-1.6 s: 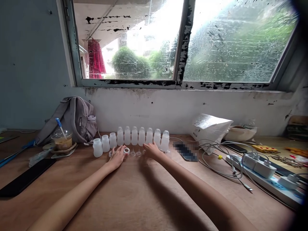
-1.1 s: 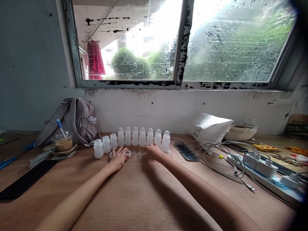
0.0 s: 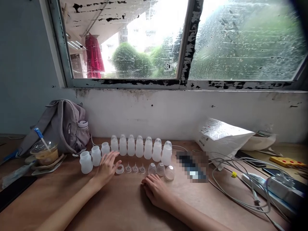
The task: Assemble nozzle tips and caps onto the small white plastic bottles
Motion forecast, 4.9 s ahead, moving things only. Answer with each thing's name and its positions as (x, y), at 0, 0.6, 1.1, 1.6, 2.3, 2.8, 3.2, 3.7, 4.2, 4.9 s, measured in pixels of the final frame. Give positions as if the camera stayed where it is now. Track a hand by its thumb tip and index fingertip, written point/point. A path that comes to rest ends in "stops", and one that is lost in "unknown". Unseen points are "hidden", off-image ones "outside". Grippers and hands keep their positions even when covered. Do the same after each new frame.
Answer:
white plastic bottle: (115, 146) (115, 150) (126, 174) (136, 188) (145, 201) (147, 206) (135, 224) (132, 210) (127, 195) (144, 206)
clear dome cap: (114, 138) (113, 138) (122, 161) (135, 172) (154, 202) (162, 211) (164, 209) (171, 179) (171, 180) (174, 188)
white screw collar ring: (114, 141) (114, 142) (124, 165) (135, 177) (146, 192) (155, 206) (155, 208) (142, 186) (130, 173) (150, 197)
clear silicone nozzle tip: hidden hidden hidden hidden hidden hidden hidden (146, 184) (131, 170) (158, 201)
left hand: (119, 162)/(120, 154) (116, 137)/(115, 135) (122, 163)/(124, 154) (141, 189)/(134, 168) (154, 219)/(151, 197) outside/(153, 212) outside/(156, 229) (141, 194)/(147, 205) (131, 178)/(136, 184) (151, 218)/(148, 200)
right hand: (147, 187)/(143, 186) (149, 183)/(144, 184) (148, 185)/(143, 181) (149, 207)/(144, 199) (156, 200)/(158, 207) (166, 202)/(164, 214) (168, 205)/(163, 213) (169, 179)/(172, 176) (168, 178)/(173, 174) (150, 201)/(153, 200)

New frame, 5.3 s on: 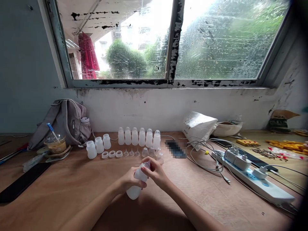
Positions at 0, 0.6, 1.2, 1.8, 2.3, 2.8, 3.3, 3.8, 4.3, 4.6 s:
white plastic bottle: (136, 185) (134, 179) (131, 163) (114, 135) (115, 139) stops
white screw collar ring: (144, 168) (143, 165) (146, 163) (143, 173) (143, 174) (142, 174) (138, 171) (137, 175) (136, 174) (133, 172)
clear silicone nozzle tip: (147, 164) (146, 160) (148, 159) (144, 169) (144, 170) (144, 170) (141, 170) (140, 174) (138, 175) (137, 175)
left hand: (145, 184)/(148, 177) (138, 162)/(143, 173) (136, 160)/(134, 154) (117, 133)/(113, 128) (119, 138)/(113, 133) (118, 138)/(113, 127) (126, 177)/(130, 169) (125, 178)/(131, 171) (130, 189)/(139, 179) (130, 186)/(137, 177)
right hand: (142, 166)/(143, 164) (148, 157)/(150, 161) (151, 157)/(150, 158) (144, 166)/(143, 167) (143, 170)/(142, 169) (143, 170)/(142, 169) (141, 171)/(141, 168) (143, 176)/(141, 173) (143, 179)/(138, 175) (143, 178)/(138, 176)

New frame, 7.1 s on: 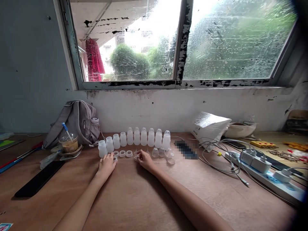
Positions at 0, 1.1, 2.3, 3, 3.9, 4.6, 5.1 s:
white plastic bottle: (130, 138) (131, 138) (146, 171) (146, 185) (141, 170) (151, 185) (143, 180)
clear dome cap: (130, 130) (130, 129) (155, 165) (164, 169) (165, 157) stops
white screw collar ring: (130, 133) (131, 133) hidden (158, 172) (145, 157) (158, 171) (149, 161)
clear silicone nozzle tip: hidden hidden hidden hidden (146, 152) (160, 168) (151, 155)
left hand: (116, 160)/(114, 157) (133, 134)/(132, 127) (152, 176)/(148, 163) (159, 181)/(157, 179) (149, 168)/(145, 161) (159, 191)/(157, 180) (147, 174)/(154, 171)
right hand: (139, 158)/(137, 155) (158, 161)/(155, 159) (153, 162)/(154, 166) (162, 165)/(161, 169) (162, 155)/(163, 152) (153, 165)/(160, 175) (155, 163)/(155, 160)

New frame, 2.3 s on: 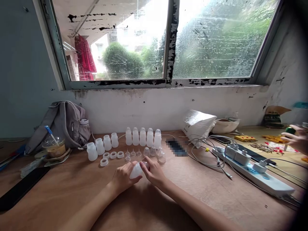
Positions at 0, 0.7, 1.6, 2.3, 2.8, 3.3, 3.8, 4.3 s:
white plastic bottle: (135, 172) (134, 187) (129, 172) (139, 186) (130, 182) (134, 183) (133, 180) (129, 164)
clear dome cap: (143, 166) (152, 169) (155, 156) stops
white screw collar ring: hidden (146, 173) (133, 158) (145, 172) (136, 162) (142, 167) (142, 162) (143, 168)
clear silicone nozzle tip: hidden hidden (135, 152) (148, 168) (139, 156) (146, 161) (146, 157) (145, 163)
left hand: (141, 176)/(138, 164) (146, 181)/(145, 180) (137, 169)/(135, 161) (146, 192)/(146, 180) (134, 176)/(142, 171) (134, 164)/(146, 173) (133, 163)/(143, 171) (132, 167)/(128, 156)
right hand: (141, 163)/(143, 166) (150, 165)/(149, 169) (151, 154)/(152, 151) (141, 166)/(148, 175) (143, 163)/(144, 160) (147, 156)/(148, 161) (149, 153)/(148, 156) (145, 160)/(146, 162)

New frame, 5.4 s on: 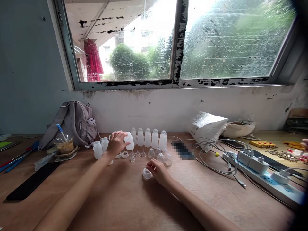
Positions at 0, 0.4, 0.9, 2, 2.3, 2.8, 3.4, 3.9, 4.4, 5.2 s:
white plastic bottle: (134, 138) (134, 138) (134, 138) (134, 138) (134, 138) (134, 138) (133, 139) (129, 145) (132, 173) (124, 175)
clear dome cap: (133, 130) (133, 130) (133, 130) (133, 130) (133, 130) (133, 130) (133, 129) (138, 141) (144, 169) (157, 156)
white screw collar ring: (147, 174) (147, 175) (146, 174) (121, 166) (117, 163) (115, 161) stops
white screw collar ring: (133, 133) (133, 133) (133, 133) (133, 133) (133, 133) (133, 133) (134, 137) (134, 142) (139, 171) (133, 164)
clear silicone nozzle tip: (148, 169) (148, 171) (148, 171) (132, 164) (137, 159) stops
left hand: (129, 142)/(129, 136) (130, 137)/(130, 134) (129, 137)/(129, 132) (124, 169)/(124, 162) (119, 165)/(119, 158) (117, 163)/(117, 157) (120, 162)/(121, 156) (123, 162)/(121, 151) (130, 180)/(133, 166) (126, 168)/(132, 173)
right hand: (147, 166)/(148, 168) (146, 170)/(146, 169) (145, 173)/(146, 170) (134, 167)/(131, 162) (140, 159)/(139, 156) (140, 159)/(139, 155) (133, 132)/(132, 125) (134, 142)/(134, 136) (138, 171)/(138, 167) (152, 160)/(152, 150)

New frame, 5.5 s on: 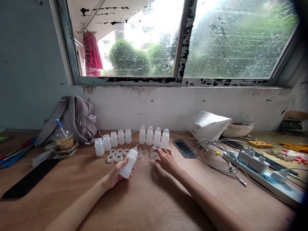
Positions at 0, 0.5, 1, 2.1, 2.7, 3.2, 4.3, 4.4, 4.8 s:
white plastic bottle: (128, 166) (130, 165) (135, 171) (131, 174) (132, 175) (128, 157) (135, 136) stops
white screw collar ring: (133, 153) (134, 153) (145, 165) (143, 167) (145, 167) (147, 176) (144, 176) stops
clear silicone nozzle tip: (136, 148) (137, 148) (150, 163) (148, 165) (150, 164) (148, 171) (144, 172) stops
left hand: (128, 157)/(134, 163) (131, 161)/(134, 161) (137, 176)/(138, 161) (132, 173)/(138, 176) (133, 166)/(137, 176) (128, 158)/(131, 154) (125, 163)/(128, 159) (126, 164)/(129, 160) (130, 169)/(134, 165)
right hand: (157, 159)/(154, 153) (155, 156)/(153, 150) (144, 167)/(143, 165) (151, 161)/(154, 167) (152, 160)/(153, 166) (147, 168)/(148, 170) (136, 132)/(136, 131) stops

